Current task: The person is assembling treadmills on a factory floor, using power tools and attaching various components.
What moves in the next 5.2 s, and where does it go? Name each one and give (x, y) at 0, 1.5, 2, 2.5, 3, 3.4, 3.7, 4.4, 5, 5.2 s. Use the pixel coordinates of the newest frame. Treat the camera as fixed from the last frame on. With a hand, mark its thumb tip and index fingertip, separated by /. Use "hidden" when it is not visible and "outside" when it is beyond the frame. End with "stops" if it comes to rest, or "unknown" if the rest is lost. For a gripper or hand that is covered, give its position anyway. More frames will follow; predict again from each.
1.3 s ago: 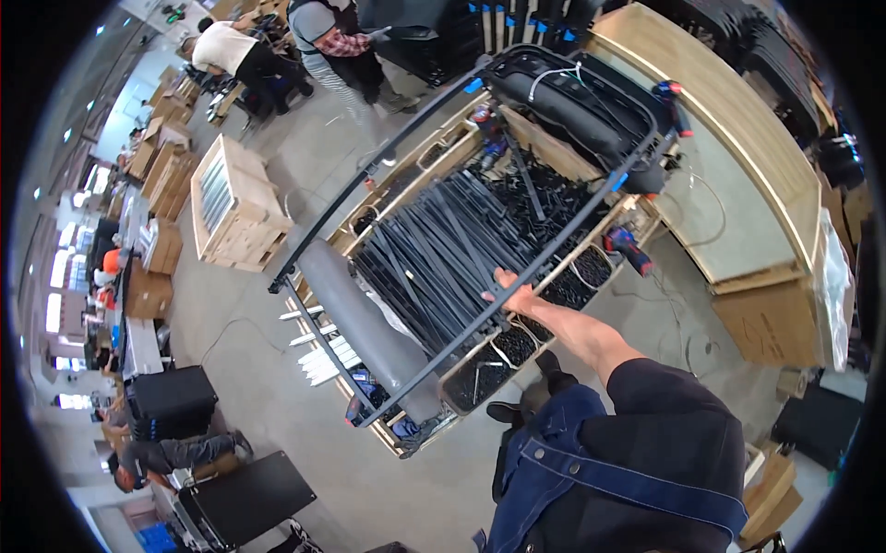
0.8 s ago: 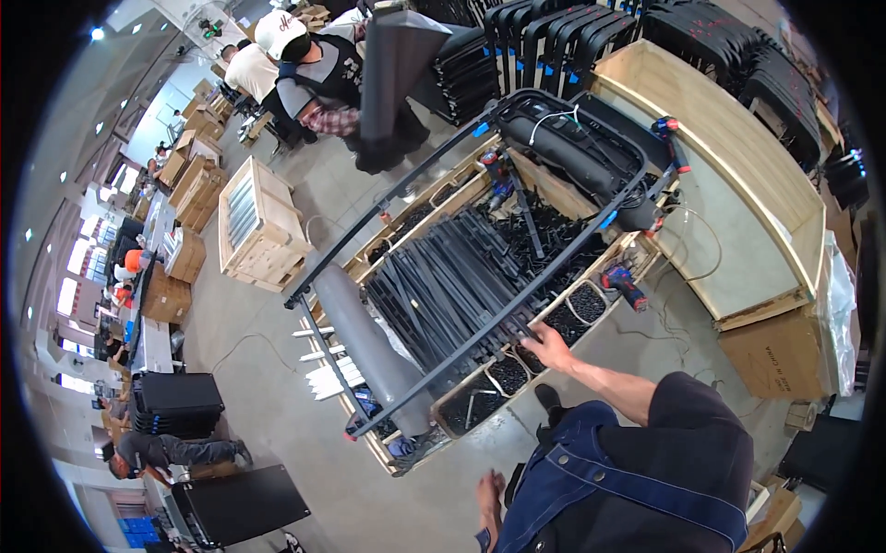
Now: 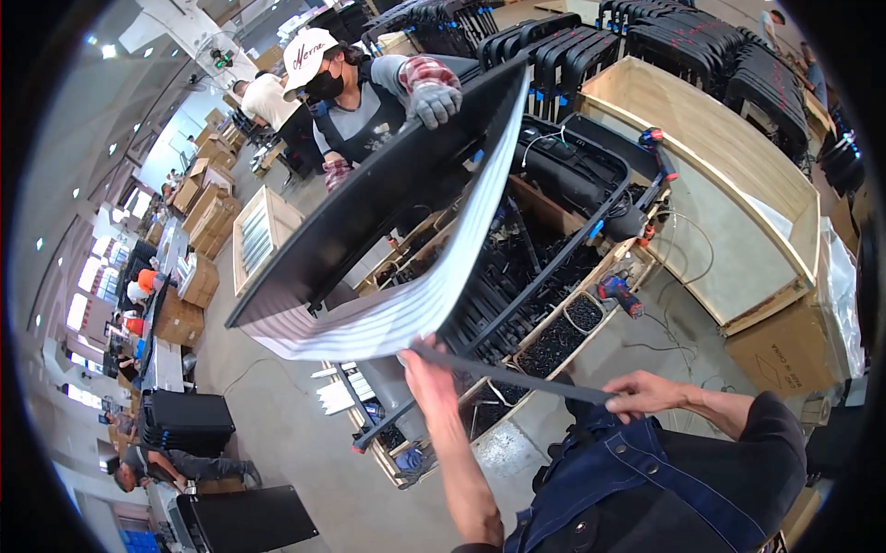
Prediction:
treadmill deck with black belt: (395, 214) (429, 251) (444, 270) (445, 284) (465, 280) (459, 281) (444, 290) (453, 293) stops
flat black support bar: (512, 377) (461, 309) hidden hidden hidden hidden hidden hidden hidden hidden
black pneumatic screwdriver: hidden hidden hidden hidden hidden hidden (661, 183) (680, 216) (753, 222) (756, 252)
left hand: (398, 352)/(418, 338) (337, 339)/(344, 339) (391, 391)/(399, 387) (397, 406)/(409, 405) (393, 415)/(407, 407) (383, 415)/(396, 402) (371, 425)/(390, 415) (530, 428)/(534, 440) (466, 432)/(464, 432) (475, 414)/(473, 416)
right hand: (610, 409)/(599, 404) (470, 300)/(469, 289) (579, 173)/(581, 188) (588, 201)/(599, 207) (596, 198)/(596, 210) (589, 200)/(589, 212) (636, 190)/(636, 193) (670, 220)/(672, 215) (757, 198)/(747, 207) (760, 227)/(743, 235)

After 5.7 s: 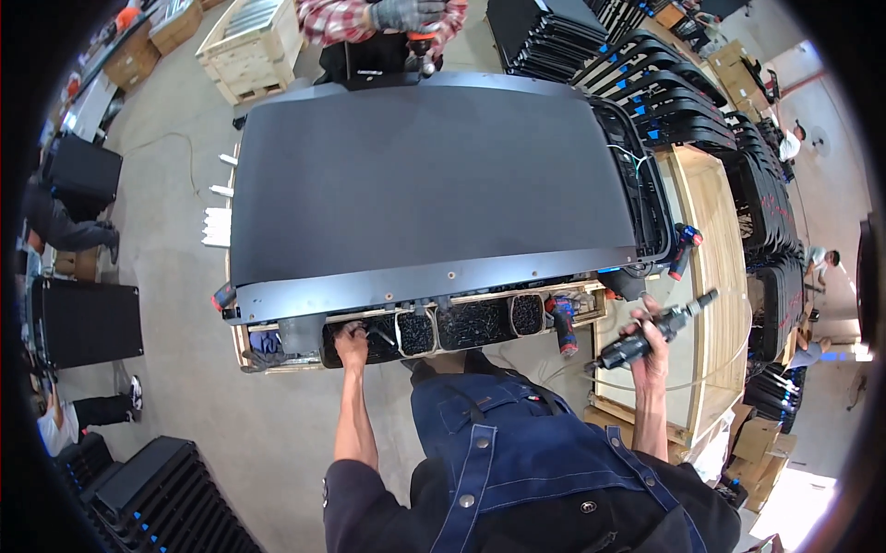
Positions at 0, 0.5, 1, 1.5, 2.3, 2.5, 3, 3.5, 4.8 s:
treadmill deck with black belt: (429, 194) (429, 194) (429, 194) (429, 194) (443, 174) (441, 171) (438, 172) (432, 171) (429, 184)
black pneumatic screwdriver: (648, 336) (613, 293) (603, 293) (538, 246) (470, 270) (472, 286) (473, 252) (493, 225) (520, 260)
silver L-shaped socket wrench: (382, 335) (382, 335) (382, 335) (382, 335) hidden hidden hidden hidden (402, 334)
left hand: (361, 329)/(357, 320) (512, 343)/(518, 333) (522, 329)/(520, 324) (457, 263)/(477, 268) (352, 274)/(359, 266) (353, 276)/(361, 266) (354, 274)/(361, 263) (352, 272)/(356, 263) (380, 339)/(382, 312)
right hand: (649, 325)/(647, 300) (620, 274)/(611, 246) (610, 275)/(606, 255) (491, 260)/(500, 225) (452, 296)/(429, 278) (461, 307)/(437, 294) (451, 281)/(436, 255) (463, 253)/(452, 225) (440, 338)/(437, 330)

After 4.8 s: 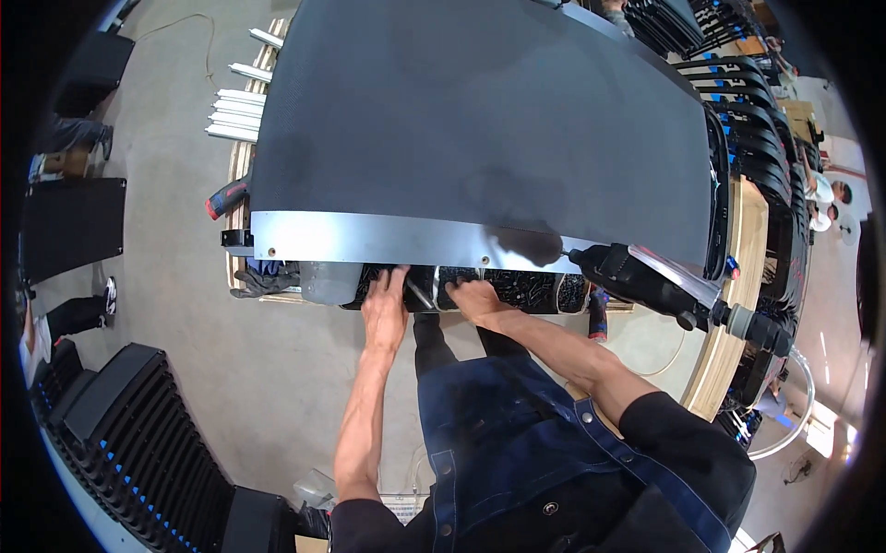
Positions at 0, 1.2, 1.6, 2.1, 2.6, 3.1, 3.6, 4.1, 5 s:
black pneumatic screwdriver: (664, 290) (664, 290) (664, 290) (664, 290) (672, 249) (678, 265) (678, 268) (667, 255) (709, 345)
silver L-shaped socket wrench: (419, 293) (545, 370) (543, 379) (508, 401) (511, 312) (518, 297) (522, 296) (516, 285) (394, 283)
left hand: (393, 297)/(401, 266) (544, 358)/(526, 351) (535, 367)/(525, 364) (503, 331)/(493, 343) (513, 252)/(519, 252) (523, 237)/(524, 230) (526, 244)/(518, 228) (517, 248)/(523, 245) (492, 227)/(505, 223)
right hand: (456, 298)/(453, 288) (565, 344)/(542, 341) (558, 355)/(540, 352) (599, 312)/(610, 268) (585, 262)/(609, 189) (597, 265)/(622, 222) (595, 273)/(614, 247) (613, 267)/(629, 194) (698, 328)/(693, 325)

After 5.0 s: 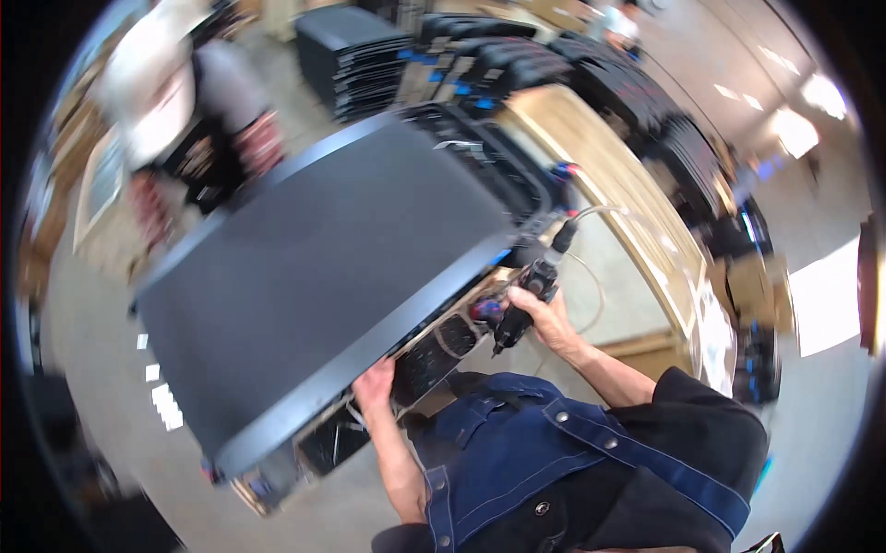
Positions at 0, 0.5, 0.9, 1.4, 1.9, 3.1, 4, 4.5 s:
black pneumatic screwdriver: (530, 293) (597, 236) (561, 240) stops
orange pneumatic screwdriver: hidden (525, 267) (525, 267) (525, 267) (536, 268) (629, 297) (594, 249) (602, 208)
left hand: (354, 356)/(361, 345) (384, 382)/(392, 381) (441, 428)/(441, 429) (447, 402)/(446, 408) (440, 388)/(440, 394) (403, 375)/(410, 371) (497, 329)/(500, 327) (517, 272)/(521, 277)
right hand: (514, 290)/(518, 286) (582, 246)/(589, 237) (546, 249)/(551, 243) (573, 284)/(567, 283) (529, 269)/(525, 267) (644, 273)/(627, 281) (579, 249)/(568, 235) (585, 214)/(578, 201)

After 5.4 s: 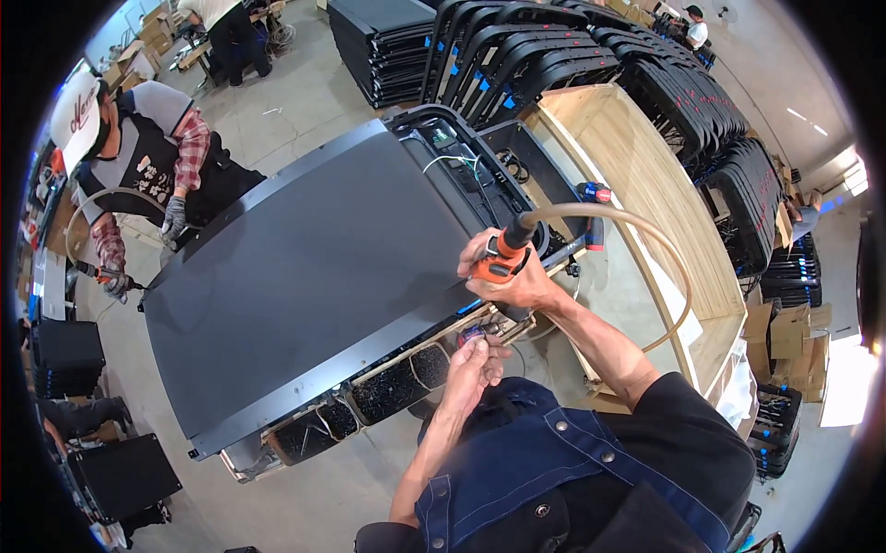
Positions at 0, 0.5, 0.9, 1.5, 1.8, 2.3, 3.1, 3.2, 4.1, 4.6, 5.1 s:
orange pneumatic screwdriver: (504, 256) (518, 259) (528, 283) (445, 339) (388, 353) (389, 323) (391, 344) (388, 350) (267, 416) (270, 392) (284, 395)
left hand: (482, 338)/(499, 337) (437, 351)/(443, 344) (424, 358)/(431, 350) (373, 360)/(383, 365) (380, 373)/(389, 376) (358, 410)/(367, 402) (328, 432)/(334, 424) (331, 431)/(331, 424) (287, 435)/(298, 433) (272, 449)/(285, 443) (263, 451)/(268, 445)
right hand: (470, 289)/(468, 261) (488, 291)/(486, 250) (514, 296)/(510, 257) (380, 368)/(388, 328) (334, 384)/(324, 357) (331, 371)/(322, 339) (344, 368)/(343, 335) (341, 373)/(340, 340) (232, 447)/(214, 433) (224, 439)/(206, 405) (232, 439)/(221, 402)

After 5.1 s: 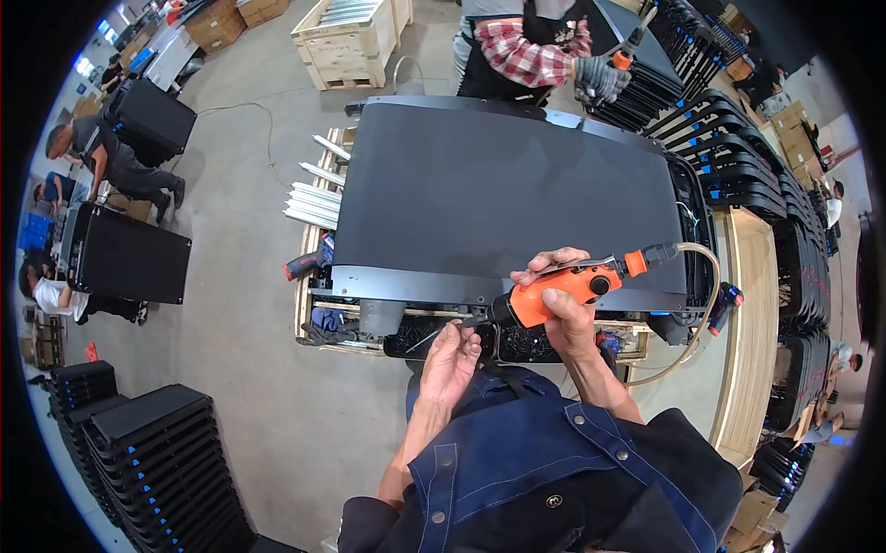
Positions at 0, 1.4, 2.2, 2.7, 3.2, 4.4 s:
orange pneumatic screwdriver: (574, 288) (325, 271) (611, 365) (672, 362) (660, 334) hidden
left hand: (449, 326)/(459, 322) (377, 316)/(389, 327) (476, 349)/(483, 349) (505, 348)/(507, 352) (510, 371)/(511, 375) (748, 273)/(744, 271)
right hand: (548, 295)/(557, 255) (309, 288)/(305, 263) (583, 360)/(602, 354) (665, 358)/(675, 358) (659, 337)/(664, 330) (732, 348)/(725, 345)

